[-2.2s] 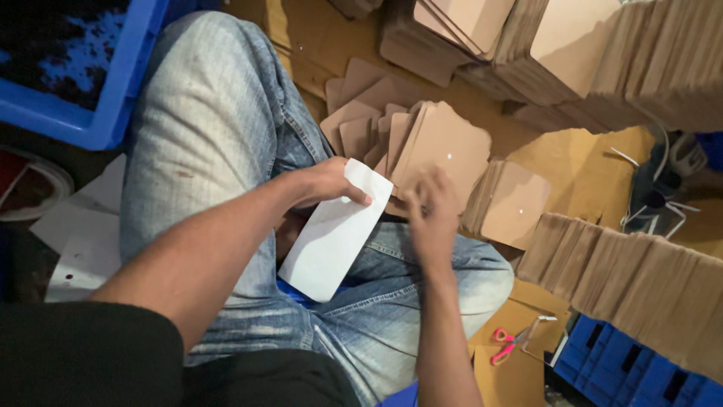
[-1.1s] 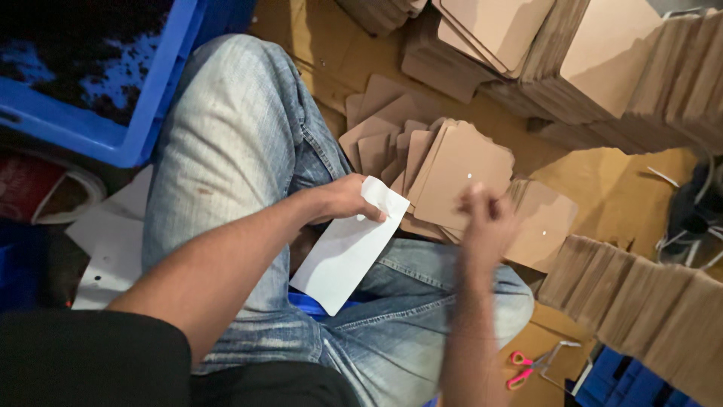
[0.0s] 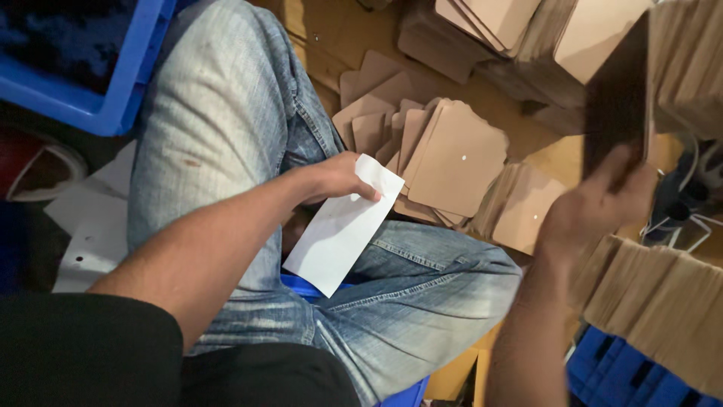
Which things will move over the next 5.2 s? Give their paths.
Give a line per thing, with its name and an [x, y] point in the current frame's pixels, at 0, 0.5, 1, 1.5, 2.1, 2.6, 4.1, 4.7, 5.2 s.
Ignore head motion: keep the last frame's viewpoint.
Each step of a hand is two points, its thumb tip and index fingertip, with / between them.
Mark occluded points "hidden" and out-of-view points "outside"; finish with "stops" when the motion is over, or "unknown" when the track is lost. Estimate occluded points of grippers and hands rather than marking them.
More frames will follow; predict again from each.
brown cardboard card: [619, 104] [678, 67] [649, 126] [465, 148] [465, 148] [465, 148] hidden hidden hidden
right hand: [614, 149]/[618, 137] [650, 117]/[666, 127] [559, 148]/[592, 114] [409, 199]/[414, 195] [392, 205]/[392, 203] [621, 55]/[616, 62] [387, 201]/[392, 198] [512, 152]/[506, 155] [591, 56]/[602, 51]

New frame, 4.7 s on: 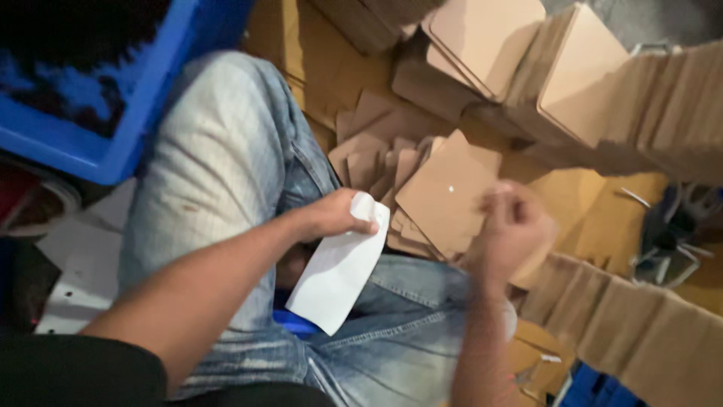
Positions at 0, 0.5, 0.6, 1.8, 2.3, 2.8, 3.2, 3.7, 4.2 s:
brown cardboard card: [585, 74] [585, 74] [583, 73] [451, 200] stops
right hand: [501, 189]/[496, 192] [573, 99]/[584, 94] [541, 129]/[577, 102] [377, 238]/[381, 235] [405, 234]/[403, 232] [379, 240]/[383, 233] [377, 244]/[381, 236] [383, 239]/[383, 235] [375, 237]/[380, 231]

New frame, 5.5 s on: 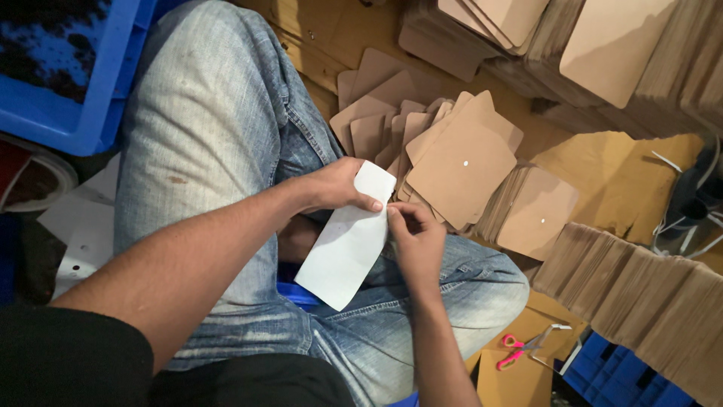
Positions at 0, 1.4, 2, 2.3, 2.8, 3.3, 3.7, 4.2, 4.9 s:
right hand: [393, 207]/[390, 206] [431, 196]/[451, 171] [385, 211]/[390, 205] [390, 213]/[391, 209] [389, 212]/[391, 209] [629, 36]/[629, 40] [612, 64]/[607, 52] [399, 214]/[402, 210] [425, 199]/[421, 201]

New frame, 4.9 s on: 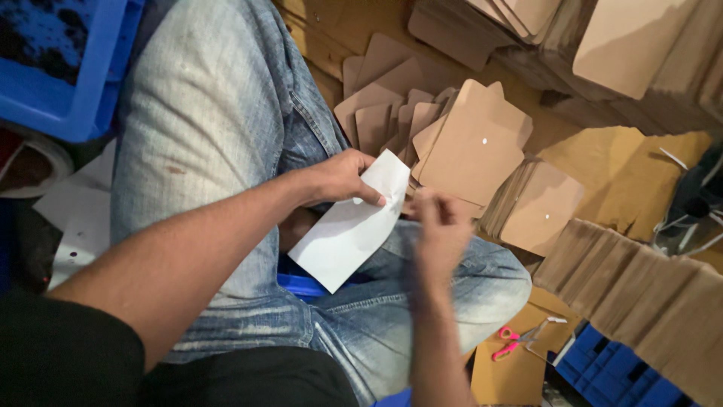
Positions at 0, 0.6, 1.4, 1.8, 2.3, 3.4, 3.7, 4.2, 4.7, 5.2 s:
white sticker sheet: [351, 223] [351, 223] [352, 213] [351, 217] [338, 228] [345, 165] [342, 166] [347, 161] [353, 160] [335, 173]
brown cardboard card: hidden hidden [640, 25] [640, 25] [640, 25] [640, 25] [640, 25] [622, 156] [474, 152] [474, 152]
left hand: [382, 204]/[390, 186] [381, 204]/[385, 186] [385, 197]/[389, 184] [387, 200]/[388, 188] [380, 210]/[374, 191] [372, 141]/[373, 133] [369, 139]/[367, 133] [375, 134]/[380, 127] [379, 136]/[377, 134] [377, 145]/[375, 136]
right hand: [430, 191]/[426, 193] [630, 41]/[639, 34] [436, 192]/[456, 172] [396, 199]/[401, 193] [387, 207]/[388, 197] outside [617, 41]/[633, 28] [582, 177]/[620, 155] [408, 155]/[416, 145] [381, 137]/[385, 132]

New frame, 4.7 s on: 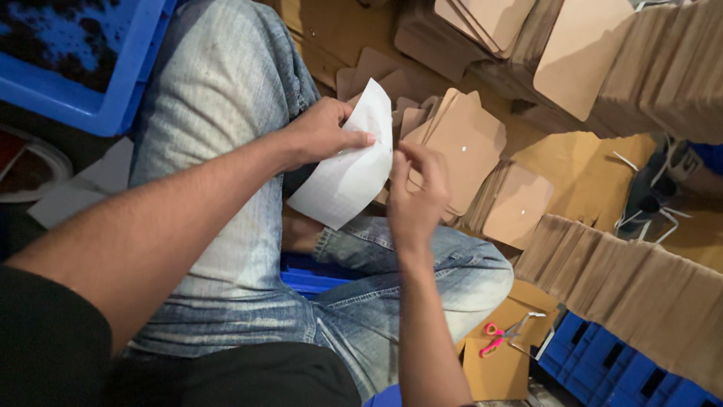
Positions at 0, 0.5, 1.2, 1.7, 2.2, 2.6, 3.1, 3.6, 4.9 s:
white sticker sheet: [348, 164] [332, 175] [340, 169] [344, 164] [340, 167] [338, 173] [337, 174] [340, 169] [336, 175]
brown cardboard card: [582, 54] [582, 54] [582, 54] [616, 113] [466, 144] [466, 144] [466, 144] [466, 144] hidden
brown cardboard card: hidden hidden hidden [588, 34] [588, 34] [588, 34] [588, 34] [609, 62] [453, 154]
left hand: [373, 141]/[370, 139] [371, 149]/[368, 142] [367, 143]/[365, 135] [372, 141]/[372, 134] [366, 142]/[371, 136] [362, 148]/[367, 145] [359, 147]/[360, 145] [362, 141]/[363, 138] [367, 150]/[366, 146]
right hand: [401, 157]/[408, 148] [376, 140]/[379, 136] [585, 55]/[593, 53] [526, 163]/[568, 145] [386, 146]/[393, 137] [389, 135]/[389, 134] [608, 38]/[609, 35] [591, 109]/[612, 90] [484, 96]/[474, 102]

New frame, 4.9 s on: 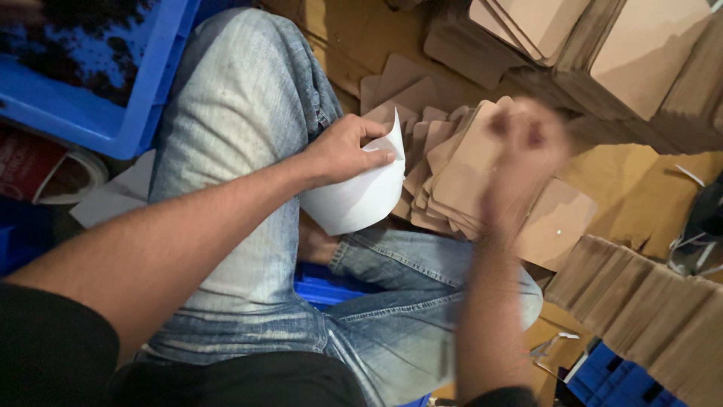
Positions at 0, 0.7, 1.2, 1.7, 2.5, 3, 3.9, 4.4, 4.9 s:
white sticker sheet: [358, 183] [356, 184] [361, 178] [353, 191] [352, 195] [355, 195] [357, 172] [355, 113] [353, 50]
brown cardboard card: [646, 54] [634, 58] [498, 148] [493, 155] [493, 155] [493, 155] hidden hidden hidden
brown cardboard card: hidden hidden [640, 51] [640, 51] [640, 51] [637, 49] [515, 150] [487, 162] [482, 164]
left hand: [391, 158]/[391, 153] [389, 152]/[387, 149] [392, 147]/[393, 146] [397, 149]/[403, 145] [386, 160]/[386, 157] [389, 156]/[386, 155] [383, 133]/[383, 125] unknown
right hand: [523, 106]/[512, 111] [582, 118]/[626, 79] [468, 195]/[506, 167] [395, 144]/[400, 134] [704, 25]/[695, 28] [588, 118]/[624, 73] [497, 198]/[501, 174] [515, 193]/[509, 189] [512, 175]/[517, 177]

